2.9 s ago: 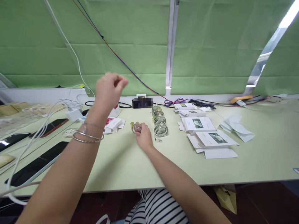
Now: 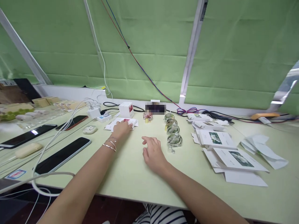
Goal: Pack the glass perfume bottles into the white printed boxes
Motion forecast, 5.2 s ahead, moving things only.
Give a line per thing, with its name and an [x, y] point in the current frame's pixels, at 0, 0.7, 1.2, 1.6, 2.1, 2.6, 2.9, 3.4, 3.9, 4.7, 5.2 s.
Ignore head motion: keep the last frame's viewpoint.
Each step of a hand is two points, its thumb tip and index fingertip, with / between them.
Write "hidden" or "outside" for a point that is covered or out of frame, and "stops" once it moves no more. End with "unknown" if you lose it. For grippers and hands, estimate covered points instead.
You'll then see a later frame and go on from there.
pink glass perfume bottle: hidden hidden hidden hidden hidden hidden hidden hidden hidden [133, 146] [141, 147]
white box with pink flower print: [126, 110] [130, 107] [149, 124] [144, 138] [145, 135] [139, 142] [138, 143] [139, 140] [142, 140] [153, 132] [154, 129]
white cardboard insert: hidden hidden hidden hidden hidden hidden hidden [122, 133] [119, 132] [130, 138] [130, 143]
left hand: [131, 123]/[128, 123] [136, 106]/[131, 102] [146, 119]/[143, 117] [137, 120]/[145, 125] [140, 130]/[143, 131] [137, 145]/[140, 139] [133, 143]/[137, 137] [124, 125]/[126, 125] [118, 121]/[119, 123] [126, 134]/[127, 131] [115, 128]/[119, 127]
right hand: [146, 149]/[140, 139] [145, 149]/[140, 138] [142, 145]/[156, 127] [140, 151]/[152, 130] [139, 152]/[151, 130] [140, 157]/[148, 135] [138, 157]/[147, 135] [140, 154]/[145, 133] [146, 152]/[147, 135] [150, 136]/[155, 131] [155, 134]/[156, 129]

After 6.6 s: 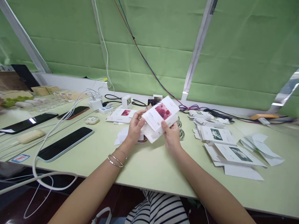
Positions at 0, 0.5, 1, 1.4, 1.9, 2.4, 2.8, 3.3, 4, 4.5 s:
pink glass perfume bottle: [144, 139] [144, 139] [145, 141] [146, 143] [146, 143] [150, 141] [167, 120] [158, 129] [153, 131] [150, 132]
white box with pink flower print: [160, 116] [124, 105] [117, 114] [115, 123] [136, 125] [136, 128] [118, 133] [110, 142] [107, 137] [107, 137]
white cardboard insert: [124, 136] [124, 136] [132, 138] [133, 138] [137, 140] [124, 148] [124, 148] [124, 148] hidden hidden
gold perfume cap: hidden hidden hidden hidden hidden hidden [160, 109] [162, 115] [153, 122] [146, 113]
left hand: [146, 119]/[145, 112] [116, 112]/[110, 109] [102, 116]/[105, 111] [103, 120]/[106, 118] [133, 125]/[132, 123] [127, 127]/[130, 126] [104, 127]/[109, 126] [133, 133]/[130, 128] [156, 124]/[156, 125] [146, 112]/[151, 113]
right hand: [163, 120]/[167, 118] [148, 136]/[146, 129] [143, 146]/[139, 137] [145, 146]/[143, 135] [142, 147]/[146, 129] [150, 149]/[146, 133] [168, 126]/[167, 115] [161, 126]/[159, 122] [147, 138]/[153, 124] [152, 134]/[151, 128]

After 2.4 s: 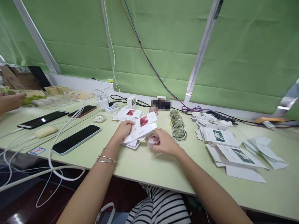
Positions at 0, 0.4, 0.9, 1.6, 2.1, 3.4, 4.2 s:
pink glass perfume bottle: [154, 139] [171, 119] [162, 128] [157, 130] [154, 131] [156, 131] [158, 132]
white box with pink flower print: [141, 127] [124, 131] [116, 139] [113, 134] stops
gold perfume cap: hidden [165, 109] [166, 115] [157, 122] [151, 113] [150, 125] [152, 125]
left hand: [132, 126]/[135, 124] [112, 125]/[116, 124] [138, 132]/[135, 127] [160, 124]/[160, 125] [151, 112]/[155, 113] [150, 127]/[152, 124] [153, 129]/[156, 124]
right hand: [154, 147]/[150, 132] [172, 126]/[171, 115] [165, 126]/[163, 122] [151, 137]/[156, 124] [156, 133]/[155, 128] [158, 134]/[158, 128] [161, 135]/[160, 128]

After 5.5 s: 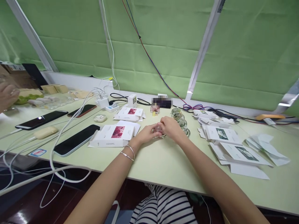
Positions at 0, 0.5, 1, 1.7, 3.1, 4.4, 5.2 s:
pink glass perfume bottle: [159, 129] [161, 134] [159, 138] [161, 120] [156, 119] stops
white box with pink flower print: [115, 134] [115, 134] [115, 134] [115, 134] [115, 134] hidden [124, 125]
white box with green flower print: [132, 100] [132, 100] [132, 100] [132, 100] [132, 100] [132, 100] [137, 91]
left hand: [162, 134]/[162, 130] [161, 137]/[161, 133] [158, 141]/[160, 137] [149, 120]/[151, 119] [154, 127]/[155, 128] unknown
right hand: [159, 123]/[160, 126] [161, 87]/[159, 87] [154, 126]/[152, 124] [161, 121]/[165, 120] [159, 130]/[159, 125] [161, 131]/[160, 120] [141, 140]/[137, 135]

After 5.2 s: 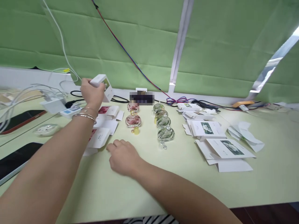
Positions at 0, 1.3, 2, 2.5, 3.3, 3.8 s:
white box with green flower print: [103, 88] [135, 174] [140, 177] [140, 178] [178, 170] [184, 181]
white cardboard insert: hidden hidden hidden hidden [135, 172] [117, 195]
left hand: [103, 85]/[94, 82] [107, 164]/[114, 156] [116, 193]/[128, 165] [119, 196]/[131, 178] [112, 171]/[119, 159] [97, 187]/[104, 175]
right hand: [112, 156]/[108, 149] [143, 206]/[145, 158] [151, 207]/[155, 158] [151, 205]/[155, 159] [190, 193]/[190, 158] [137, 190]/[132, 174]

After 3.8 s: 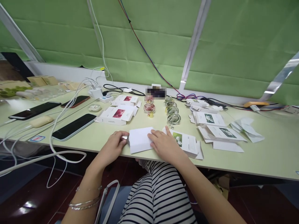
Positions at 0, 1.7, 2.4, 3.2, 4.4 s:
white box with green flower print: [182, 143] [182, 143] [170, 146] [108, 133] [96, 128]
white cardboard insert: [141, 139] [107, 137] [102, 138] stops
green glass perfume bottle: [126, 138] [148, 112] [154, 122] [154, 122] [149, 131]
left hand: [127, 139]/[129, 136] [164, 128]/[157, 118] [161, 126]/[159, 119] [107, 144]/[111, 132] [149, 133]/[151, 125]
right hand: [151, 144]/[147, 136] [108, 148]/[108, 136] [172, 159]/[175, 136] [113, 142]/[105, 140] [148, 118]/[148, 122]

